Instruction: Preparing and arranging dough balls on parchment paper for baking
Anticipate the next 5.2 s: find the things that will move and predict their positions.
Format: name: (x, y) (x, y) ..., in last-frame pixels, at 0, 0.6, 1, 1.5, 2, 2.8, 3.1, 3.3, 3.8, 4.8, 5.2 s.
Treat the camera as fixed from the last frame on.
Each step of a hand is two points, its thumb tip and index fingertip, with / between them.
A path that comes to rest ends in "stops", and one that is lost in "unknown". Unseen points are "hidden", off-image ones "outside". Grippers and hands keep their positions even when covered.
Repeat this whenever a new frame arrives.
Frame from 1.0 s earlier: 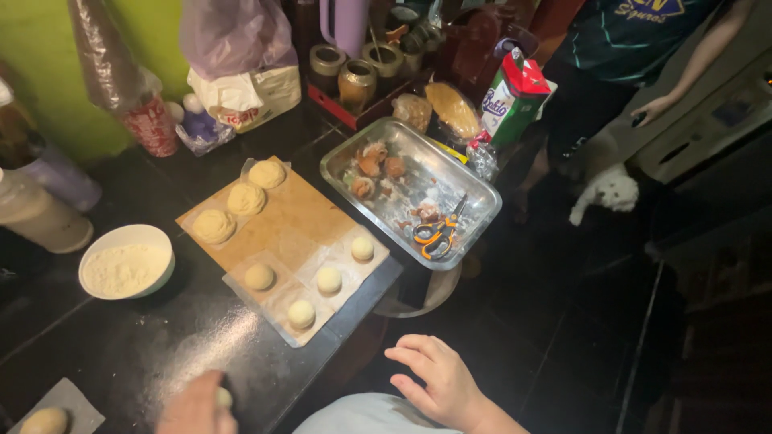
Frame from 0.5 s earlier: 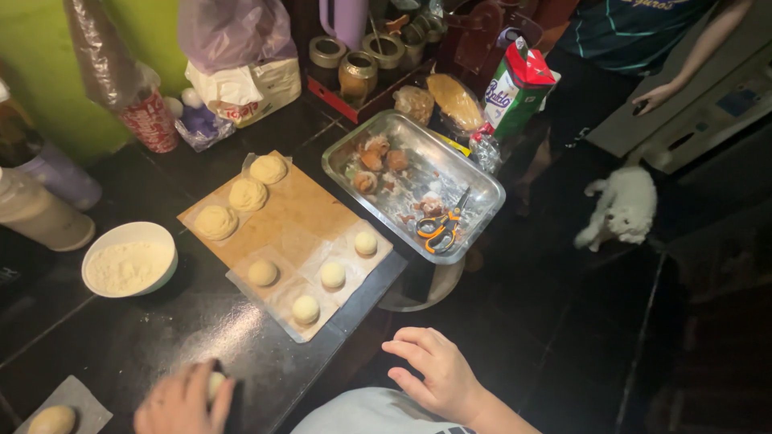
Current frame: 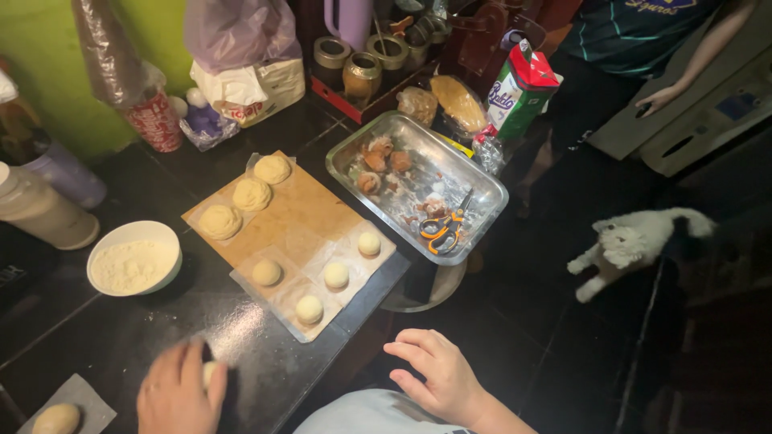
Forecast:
small round dough ball: (212, 374) (218, 374) (220, 375) (223, 377) (225, 379) (257, 300) (301, 248) stops
large flattened dough piece: (273, 169) (273, 169) (273, 169) (273, 169) (273, 169) (273, 169) (273, 169) (273, 169) (273, 169) (222, 328) (233, 359)
translucent parchment square: (256, 160) (256, 160) (256, 160) (256, 160) (256, 160) (256, 160) (256, 160) (256, 160) (256, 160) (209, 337) (214, 388)
left hand: (224, 369)/(201, 342) (230, 367)/(211, 336) (252, 348)/(244, 321) (272, 360)/(251, 330) (250, 401)/(181, 379) (226, 416)/(174, 405) (222, 415)/(171, 405) (223, 414)/(173, 405) (220, 415)/(170, 406) (213, 378)/(182, 373) (178, 403)/(183, 402)
right hand: (393, 371)/(388, 348) (384, 370)/(379, 349) (386, 368)/(382, 348) (385, 366)/(375, 345) (311, 388)/(292, 376) (265, 312)/(241, 295) (302, 263)/(285, 244) (300, 262)/(285, 243) (278, 219)/(268, 194) (241, 336)/(209, 315) (245, 362)/(220, 344)

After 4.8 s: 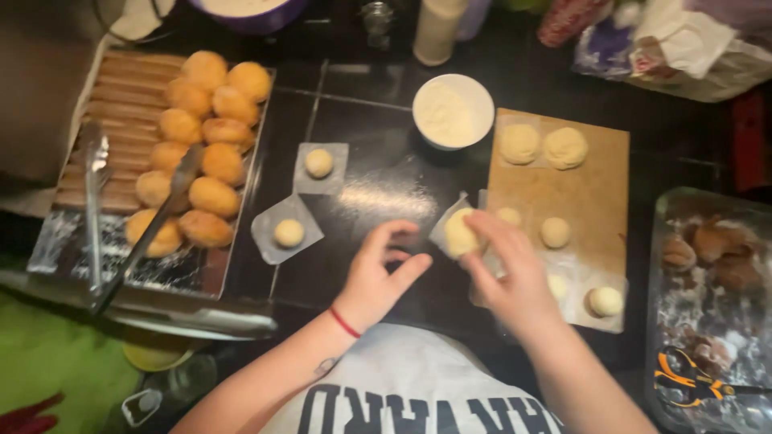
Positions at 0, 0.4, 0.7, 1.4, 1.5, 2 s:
large flattened dough piece: (461, 231) (440, 258) (462, 260) (425, 224) (427, 217) (422, 221)
translucent parchment square: (446, 227) (412, 261) (396, 252) (361, 269) (361, 269) (356, 262)
left hand: (424, 257)/(410, 229) (392, 245)/(393, 246) (365, 232)/(366, 235) (339, 286)/(335, 260) (340, 301)/(339, 266) (337, 321)/(343, 276)
right hand: (469, 256)/(472, 219) (451, 276)/(450, 241) (483, 275)/(470, 243) (433, 220)/(443, 198) (411, 235)/(418, 206) (352, 306)/(368, 262)

